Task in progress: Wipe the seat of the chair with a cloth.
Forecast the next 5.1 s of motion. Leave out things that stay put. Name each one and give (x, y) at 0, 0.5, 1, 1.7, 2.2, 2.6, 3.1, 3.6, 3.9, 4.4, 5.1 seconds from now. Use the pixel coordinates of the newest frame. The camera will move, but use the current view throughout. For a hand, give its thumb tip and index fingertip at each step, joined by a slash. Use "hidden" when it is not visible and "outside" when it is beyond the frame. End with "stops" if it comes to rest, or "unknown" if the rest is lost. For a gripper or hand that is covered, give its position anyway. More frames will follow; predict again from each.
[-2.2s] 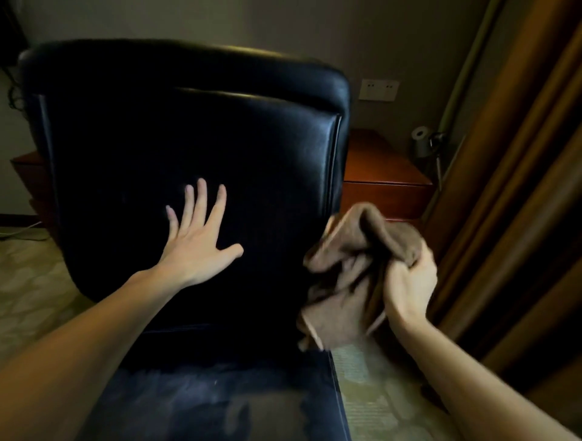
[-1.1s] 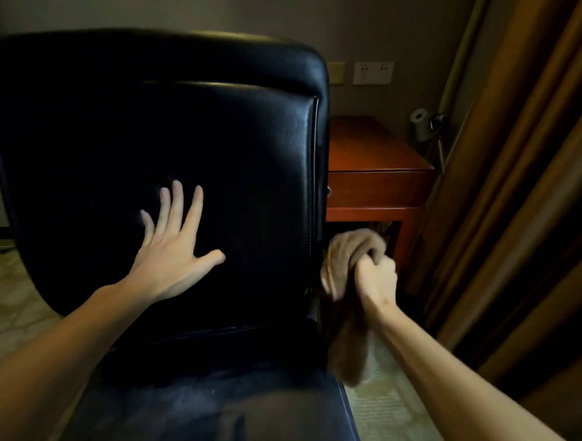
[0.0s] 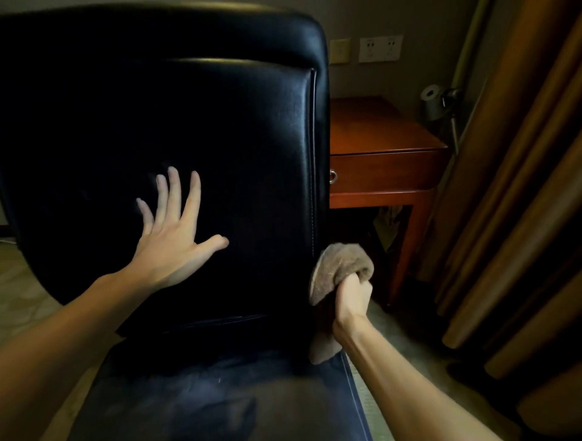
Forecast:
brown cloth: (335, 271) (321, 216) (316, 274) (325, 303) (338, 264) (307, 288) (342, 276) (300, 297) (379, 224) (309, 296) (309, 297)
black leather swivel chair: (195, 273) (198, 270) (205, 266) (208, 264) (193, 272) (196, 270) (189, 275) (189, 275) (192, 273) (191, 275) (182, 276)
left hand: (227, 238)/(193, 173) (218, 235)/(193, 172) (217, 231)/(188, 170) (221, 235)/(191, 172) (217, 234)/(186, 171) (217, 233)/(185, 172) (214, 240)/(186, 173) (214, 242)/(184, 175) (218, 241)/(188, 174) (215, 242)/(183, 176) (213, 240)/(183, 174)
right hand: (341, 269)/(337, 266) (324, 217)/(319, 214) (321, 280)/(312, 281) (328, 290)/(328, 301) (348, 244)/(342, 239) (307, 286)/(311, 289) (373, 268)/(364, 259) (308, 260)/(306, 268) (415, 226)/(391, 214) (315, 282)/(310, 268) (319, 275)/(303, 262)

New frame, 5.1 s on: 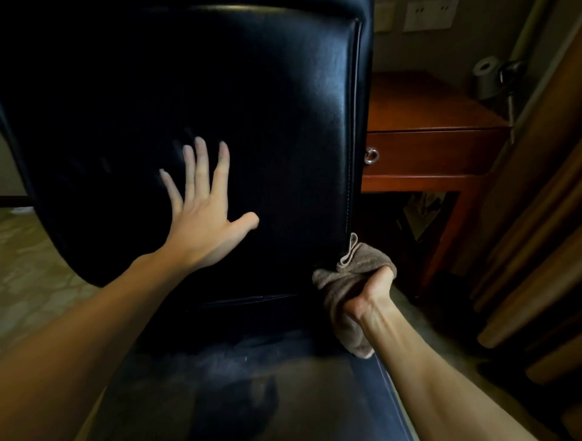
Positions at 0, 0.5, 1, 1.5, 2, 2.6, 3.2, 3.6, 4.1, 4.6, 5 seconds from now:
brown cloth: (347, 284) (366, 288) (361, 255) (332, 290) (265, 242) (157, 172) outside outside outside hidden outside
black leather swivel chair: (220, 253) (220, 251) (223, 252) (180, 276) (155, 294) (176, 271) (70, 330) outside outside outside outside
left hand: (253, 216)/(223, 142) (247, 218)/(219, 142) (210, 222)/(190, 145) outside outside outside outside outside unknown
right hand: (360, 260)/(342, 246) (398, 267)/(370, 253) (366, 255)/(362, 246) (347, 282)/(330, 281) (265, 220)/(268, 209) (73, 203)/(104, 157) outside outside outside unknown

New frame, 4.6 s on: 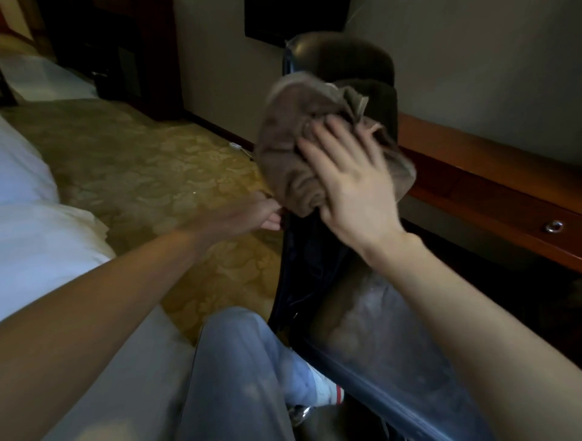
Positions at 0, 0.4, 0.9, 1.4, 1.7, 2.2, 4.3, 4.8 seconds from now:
brown cloth: (314, 136) (327, 251) (348, 257) (307, 249) (314, 289) (391, 312) hidden (451, 386)
black leather swivel chair: (327, 255) (333, 239) (330, 238) (327, 240) (328, 236) (327, 268) hidden hidden
left hand: (283, 198)/(282, 207) (279, 178)/(286, 215) (270, 182)/(281, 211) (263, 179)/(278, 220) (260, 175)/(285, 222) (309, 198)/(304, 240) unknown
right hand: (322, 186)/(312, 135) (323, 288)/(312, 271) (372, 260)/(371, 230) (289, 279)/(296, 255) (308, 299)/(310, 294) (419, 303)/(407, 273) unknown

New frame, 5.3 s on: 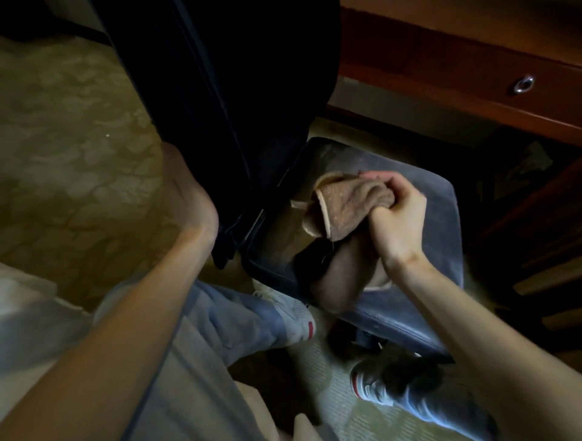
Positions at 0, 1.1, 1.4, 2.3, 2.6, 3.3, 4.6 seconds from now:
brown cloth: (346, 232) (281, 214) (295, 245) (270, 194) (279, 209) (287, 206) (354, 317)
black leather swivel chair: (264, 164) (283, 140) (290, 138) (298, 128) (307, 131) (303, 136) (301, 154)
left hand: (164, 154)/(171, 145) (205, 146)/(205, 142) (204, 145)/(208, 142) (225, 139)/(242, 144) (243, 167)/(254, 181) (239, 181)/(249, 190) (260, 196)/(249, 199)
right hand: (373, 198)/(362, 182) (247, 231)/(251, 209) (278, 252)/(278, 237) (246, 211)/(255, 183) (263, 228)/(270, 208) (302, 222)/(303, 190) (352, 356)/(356, 326)

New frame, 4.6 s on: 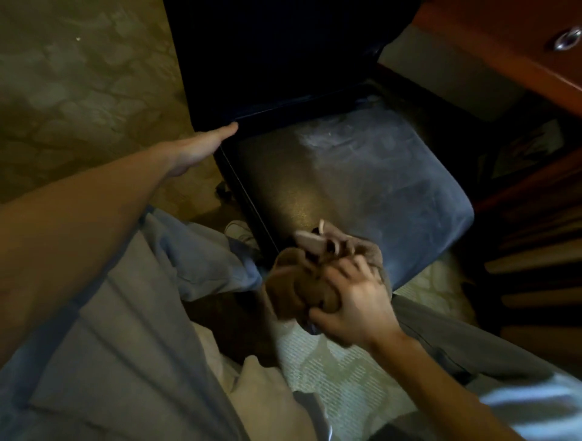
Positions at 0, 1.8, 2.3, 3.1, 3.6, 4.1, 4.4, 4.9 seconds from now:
brown cloth: (318, 271) (236, 157) (252, 225) (243, 132) (296, 247) (324, 197) (293, 232) (315, 112)
black leather swivel chair: (291, 82) (257, 82) (263, 74) (276, 54) (277, 65) (278, 69) (292, 69) (348, 59)
left hand: (235, 125)/(226, 131) (219, 97)/(230, 116) (201, 86)/(212, 97) (194, 72)/(209, 79) (226, 98)/(230, 120) (269, 176)/(221, 162) (270, 167)/(226, 139) (259, 165)/(232, 143)
right hand: (309, 308)/(320, 280) (232, 188)/(217, 179) (277, 283)/(264, 280) (239, 186)/(233, 144) (288, 309)/(287, 272) (299, 241)/(320, 215) (270, 284)/(281, 253) (322, 137)/(346, 110)

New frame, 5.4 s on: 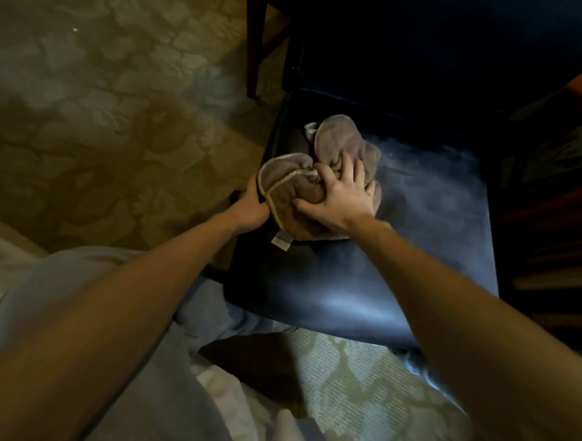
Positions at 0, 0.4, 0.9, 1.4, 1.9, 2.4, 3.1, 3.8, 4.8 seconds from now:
brown cloth: (318, 182) (291, 270) (322, 238) (327, 244) (322, 240) (272, 241) (260, 285) (240, 282) (216, 308)
black leather swivel chair: (396, 82) (400, 83) (411, 77) (419, 80) (442, 99) (404, 116) (409, 112) (395, 115) (375, 103)
left hand: (279, 203)/(262, 172) (269, 184)/(253, 172) (263, 179)/(246, 180) (263, 192)/(235, 191) (258, 173)/(236, 172) (228, 203)/(212, 199) (221, 191)/(206, 196) (215, 199)/(223, 196) (225, 222)/(223, 224)
right hand: (295, 204)/(316, 164) (279, 332)/(276, 291) (323, 262)/(330, 206) (321, 270)/(326, 218) (317, 259)/(319, 211) (244, 275)/(246, 236) (272, 312)/(262, 287) (238, 342)/(235, 334) (205, 362)/(192, 341)

